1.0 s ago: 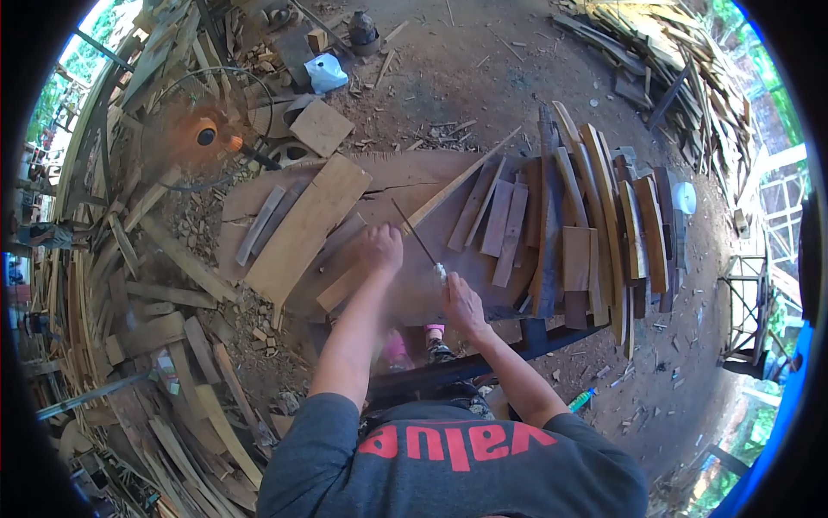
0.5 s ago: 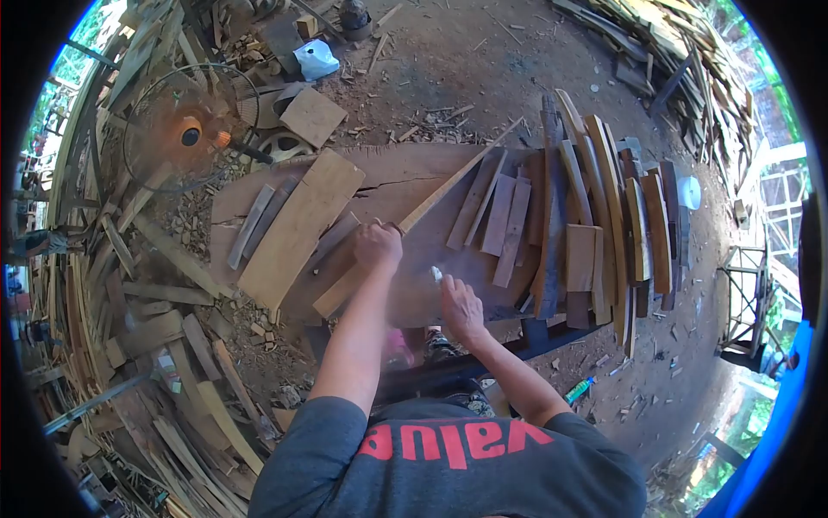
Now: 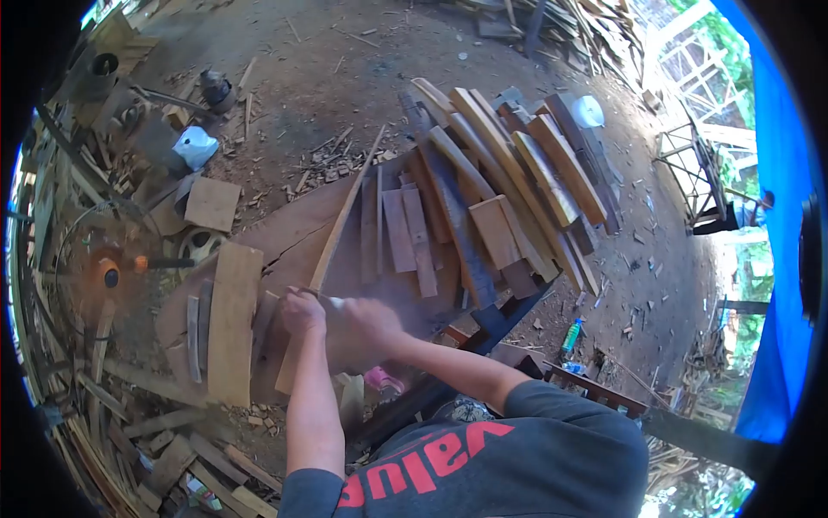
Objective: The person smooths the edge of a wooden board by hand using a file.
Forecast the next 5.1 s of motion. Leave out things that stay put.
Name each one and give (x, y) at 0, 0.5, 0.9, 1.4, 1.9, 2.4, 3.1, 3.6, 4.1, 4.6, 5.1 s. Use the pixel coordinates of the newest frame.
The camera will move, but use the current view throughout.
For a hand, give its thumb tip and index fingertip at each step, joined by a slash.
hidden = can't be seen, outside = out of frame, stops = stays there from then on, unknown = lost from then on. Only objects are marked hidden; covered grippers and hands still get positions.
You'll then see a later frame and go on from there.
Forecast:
long thin light wooden board: (325, 260) (323, 263) (319, 276) (320, 300) (322, 359) (313, 326) (324, 297) (327, 284) stops
metal file with white handle: (314, 295) (312, 292) (402, 322) (395, 320) (374, 363) (376, 363) (355, 329) (331, 315) (331, 324) (326, 312) (314, 309)
left hand: (298, 291)/(298, 295) (296, 291)/(296, 293) (305, 301)/(294, 301) (316, 373)/(304, 364) (311, 398)/(339, 404) (318, 386)/(314, 375) (316, 373)/(301, 357) (327, 320)/(306, 317) stops
right hand: (359, 319)/(356, 308) (357, 314)/(353, 306) (442, 355)/(445, 349) (439, 359)/(443, 355) (422, 394)/(427, 389) (421, 394)/(427, 389) (397, 359)/(404, 353) (381, 337)/(383, 330) (375, 336)/(374, 330) (373, 329)/(372, 323) (361, 326)/(357, 318)

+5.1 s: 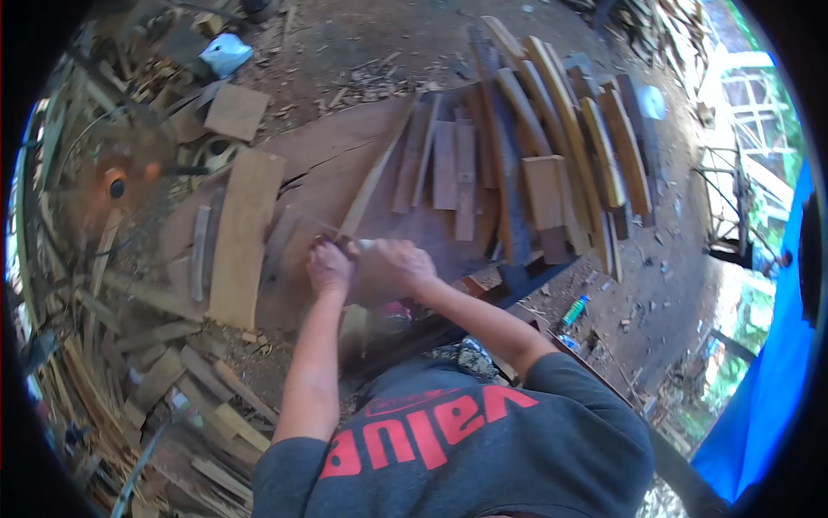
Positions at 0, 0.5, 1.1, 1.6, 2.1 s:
metal file with white handle: (339, 233) (337, 231) (393, 255) (410, 300) (523, 189)
right hand: (387, 259)/(385, 249) (385, 258)/(384, 250) (439, 282)/(438, 274) (464, 327)/(467, 314) (529, 237)/(539, 226)

